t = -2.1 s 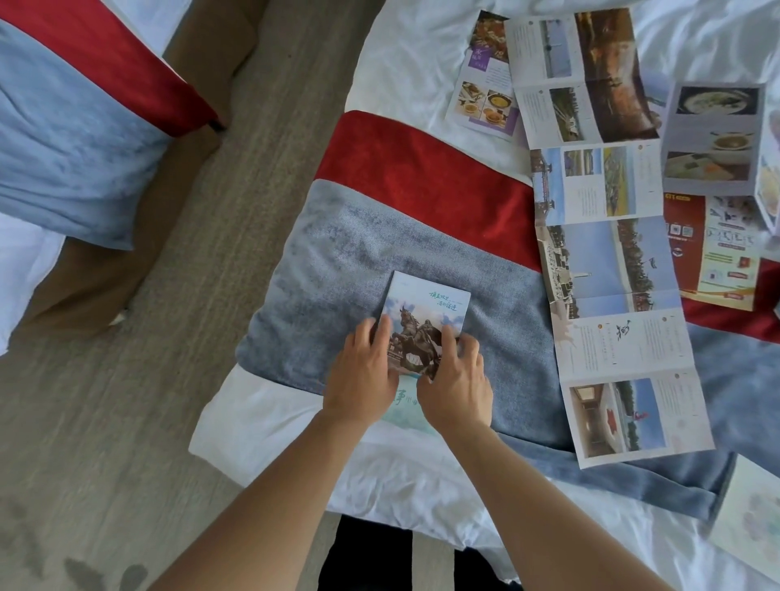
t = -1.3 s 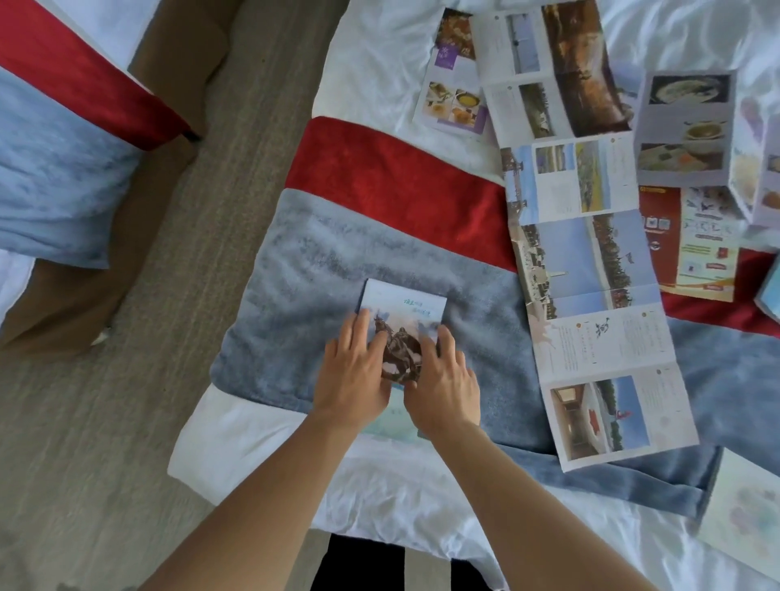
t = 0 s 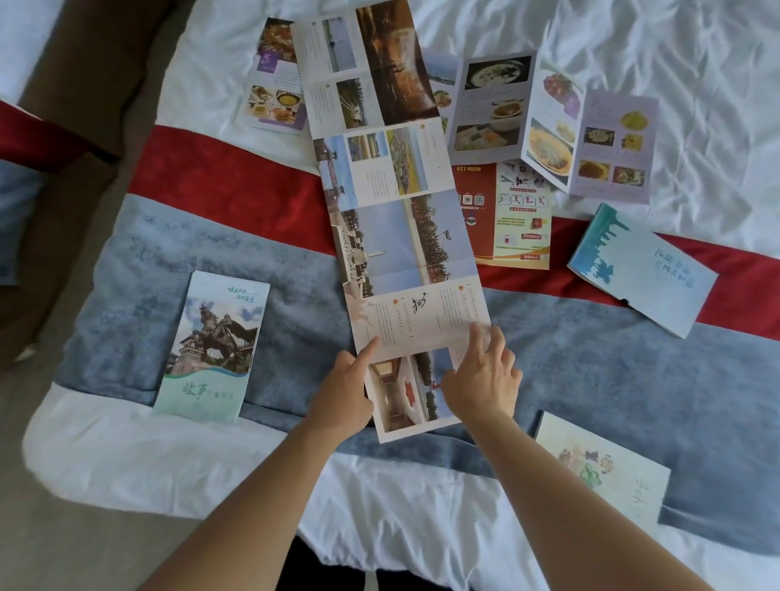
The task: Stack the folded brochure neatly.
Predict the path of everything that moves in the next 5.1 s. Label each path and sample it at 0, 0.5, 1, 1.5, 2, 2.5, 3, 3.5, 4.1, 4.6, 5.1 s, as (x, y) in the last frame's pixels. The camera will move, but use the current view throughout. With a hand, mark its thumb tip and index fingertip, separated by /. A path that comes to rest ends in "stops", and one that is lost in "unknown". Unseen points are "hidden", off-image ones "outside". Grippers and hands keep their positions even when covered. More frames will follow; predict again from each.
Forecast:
pink scenic fold-out brochure: (392, 222) (390, 219) (379, 193) (369, 202) (379, 233) (378, 241) (378, 240) (388, 239) (388, 241) (379, 282) (384, 285)
left hand: (361, 391)/(377, 335) (369, 377)/(368, 374) (333, 339)/(332, 344) (324, 348)/(317, 337) (322, 335)/(303, 303) (306, 342)/(295, 297) (322, 348)/(320, 306) (351, 337)/(362, 314) (368, 332)/(367, 332) (364, 326)/(365, 298) (362, 361)/(366, 304)
right hand: (452, 371)/(474, 327) (460, 353)/(480, 329) (509, 318)/(514, 318) (442, 321)/(460, 308) (442, 368)/(446, 359) (450, 356)/(436, 338) (446, 340)/(434, 336) (449, 341)/(435, 341) (440, 342)/(448, 315) (440, 334)/(448, 318) (441, 353)/(452, 328)

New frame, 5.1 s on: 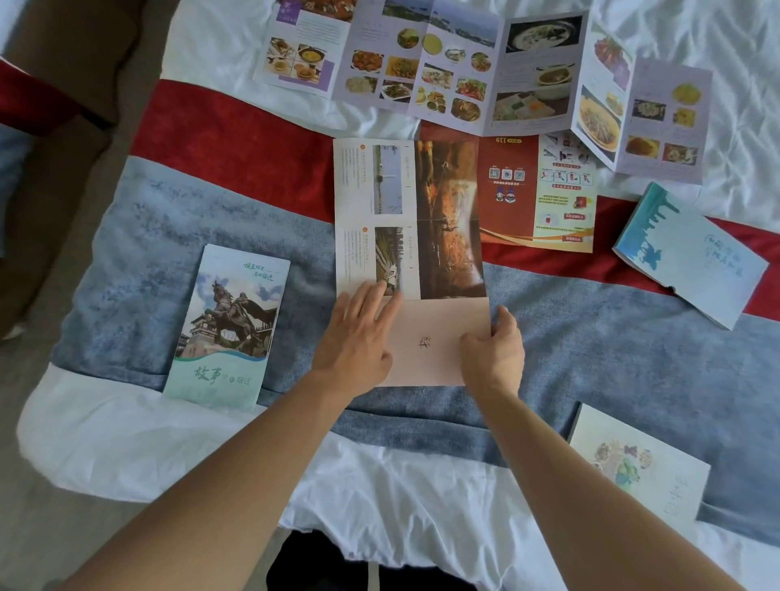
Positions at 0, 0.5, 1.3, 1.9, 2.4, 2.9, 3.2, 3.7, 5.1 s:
pink scenic fold-out brochure: (412, 266) (407, 280) (391, 336) (438, 278) (396, 302) (385, 309) (357, 309) (227, 326) (235, 325)
left hand: (390, 347)/(396, 286) (405, 312)/(407, 308) (374, 334)/(381, 297) (415, 297)/(416, 283) (377, 287)/(369, 256) (362, 306)/(358, 260) (326, 316)/(327, 265) (203, 332)/(208, 289) (210, 334)/(215, 295)
right hand: (477, 341)/(487, 314) (468, 324)/(494, 282) (429, 363)/(454, 305) (434, 273)/(463, 251) (445, 274)/(471, 233) (411, 331)/(399, 273) (378, 333)/(364, 277) (249, 349)/(239, 291) (250, 347)/(243, 297)

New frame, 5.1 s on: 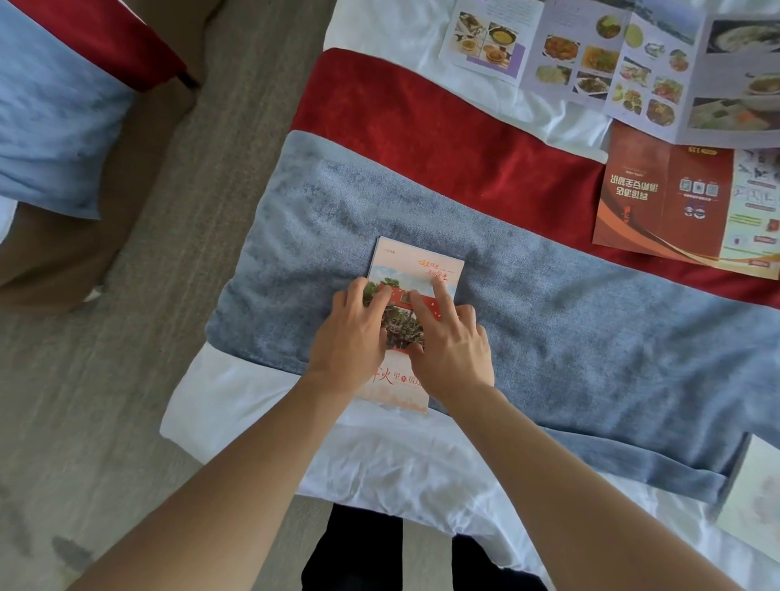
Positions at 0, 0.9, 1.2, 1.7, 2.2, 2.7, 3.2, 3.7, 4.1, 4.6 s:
pink scenic fold-out brochure: (403, 323) (385, 321) stops
red safety leaflet: (690, 201) (690, 201) (690, 201) (696, 199) (698, 203) (708, 230) (647, 274) (646, 284) (632, 321) (631, 313)
left hand: (377, 330)/(384, 290) (543, 296)/(540, 276) (625, 273)/(613, 236) (657, 234)/(633, 179) (665, 224)/(636, 205) (645, 239)/(651, 212) (604, 320)/(582, 272) (583, 306)/(593, 303) (589, 306)/(574, 296) (570, 296)/(516, 268)
right hand: (415, 346)/(414, 294) (580, 305)/(592, 262) (665, 301)/(693, 258) (721, 251)/(769, 224) (711, 245)/(736, 240) (727, 245)/(743, 234) (666, 293)/(681, 280) (653, 309)/(650, 299) (640, 325)/(667, 269) (651, 307)/(637, 301)

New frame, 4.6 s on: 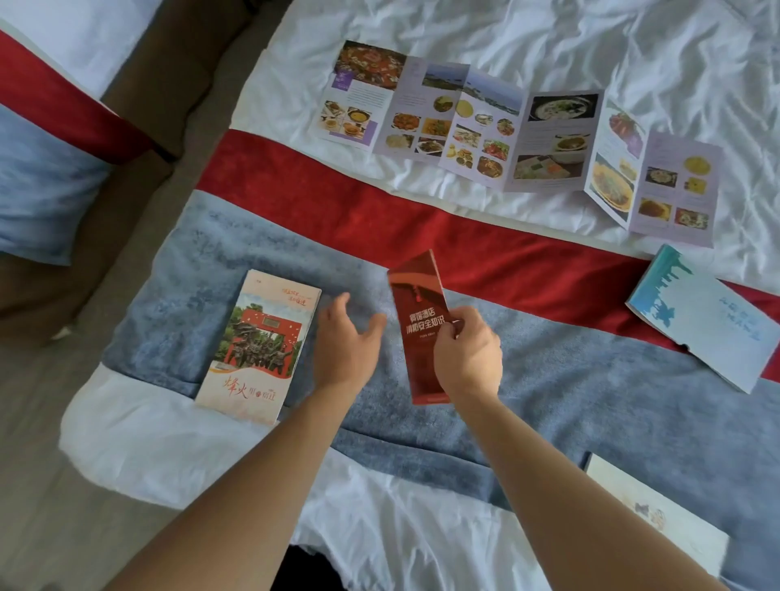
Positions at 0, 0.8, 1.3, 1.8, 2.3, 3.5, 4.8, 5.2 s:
red safety leaflet: (422, 327) (324, 341) (249, 350) (258, 349) (259, 350) (284, 328) stops
cream illustrated booklet: (661, 517) (661, 517) (661, 517) (661, 517) (661, 517) (595, 522) (617, 403) (597, 397)
left hand: (384, 314)/(348, 293) (300, 328)/(302, 322) (235, 348)/(231, 332) (250, 359)/(241, 333) (249, 358)/(244, 334) (596, 484)/(609, 451) (634, 373)/(651, 370) (648, 321)/(669, 304)
right hand: (453, 324)/(446, 319) (338, 333)/(364, 303) (269, 355)/(286, 312) (283, 360)/(290, 321) (286, 354)/(292, 322) (623, 503)/(642, 478) (686, 453)/(714, 452) (675, 438)/(698, 434)

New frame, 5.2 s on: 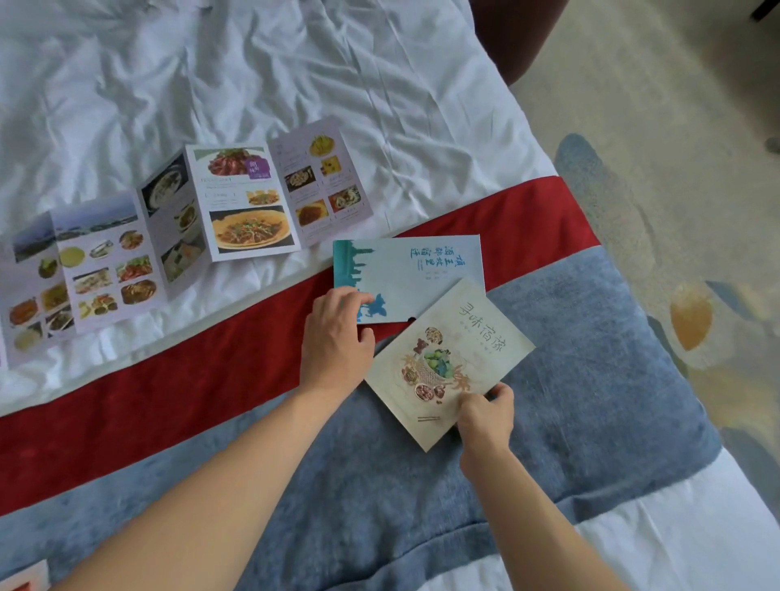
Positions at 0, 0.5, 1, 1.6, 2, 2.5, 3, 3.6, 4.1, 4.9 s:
cream illustrated booklet: (448, 363) (443, 361) (436, 368) (450, 403) (431, 413) (408, 431) (405, 419) (408, 380) (331, 370) (5, 587)
light blue and teal booklet: (408, 277) (410, 275) (377, 290) (357, 337) (348, 355) (332, 383) (350, 385) (367, 403) (301, 403) outside
left hand: (359, 330)/(364, 300) (353, 314)/(353, 295) (339, 344)/(339, 338) (340, 408)/(332, 413) (337, 427)/(328, 435) (345, 454)/(336, 447) (329, 420)/(314, 357) (350, 441)/(339, 381) (279, 456)/(252, 400) outside
right hand: (468, 401)/(479, 384) (460, 400)/(474, 379) (461, 392)/(473, 382) (485, 440)/(490, 415) (462, 444)/(467, 417) (437, 440)/(441, 415) (388, 439)/(435, 389) (372, 452)/(407, 388) (303, 468)/(306, 405) outside

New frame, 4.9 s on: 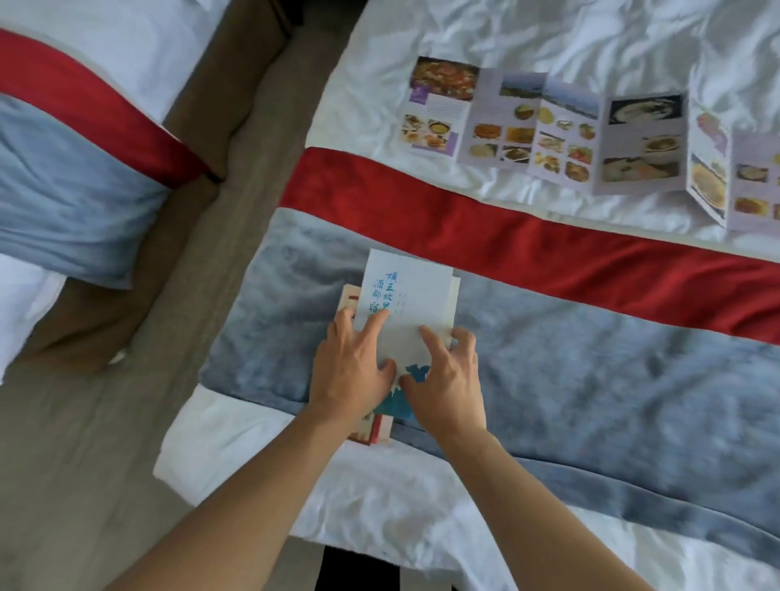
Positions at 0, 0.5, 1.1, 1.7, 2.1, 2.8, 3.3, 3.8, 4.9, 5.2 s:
cream illustrated booklet: (453, 299) (415, 325) (423, 326) stops
light blue and teal booklet: (403, 327) (372, 359) (380, 356) (355, 344) stops
purple food fold-out brochure: (595, 140) (595, 140) (595, 140) (595, 140) (595, 140) (595, 140) (598, 149) (581, 186) (557, 241) (545, 215)
left hand: (387, 361)/(377, 309) (350, 389)/(344, 343) (353, 385)/(354, 339) (435, 344)/(431, 306) (555, 297)/(550, 267) (641, 228)/(654, 197) (641, 231)/(648, 207) (651, 222)/(612, 215) (548, 278)/(535, 249) (550, 241)/(545, 254)
right hand: (406, 375)/(421, 330) (370, 405)/(383, 361) (367, 395)/(381, 347) (453, 353)/(457, 318) (596, 310)/(602, 275) (667, 250)/(680, 220) (664, 237)/(698, 197) (620, 301)/(632, 252) (681, 315)/(718, 308) (676, 231)/(650, 239)

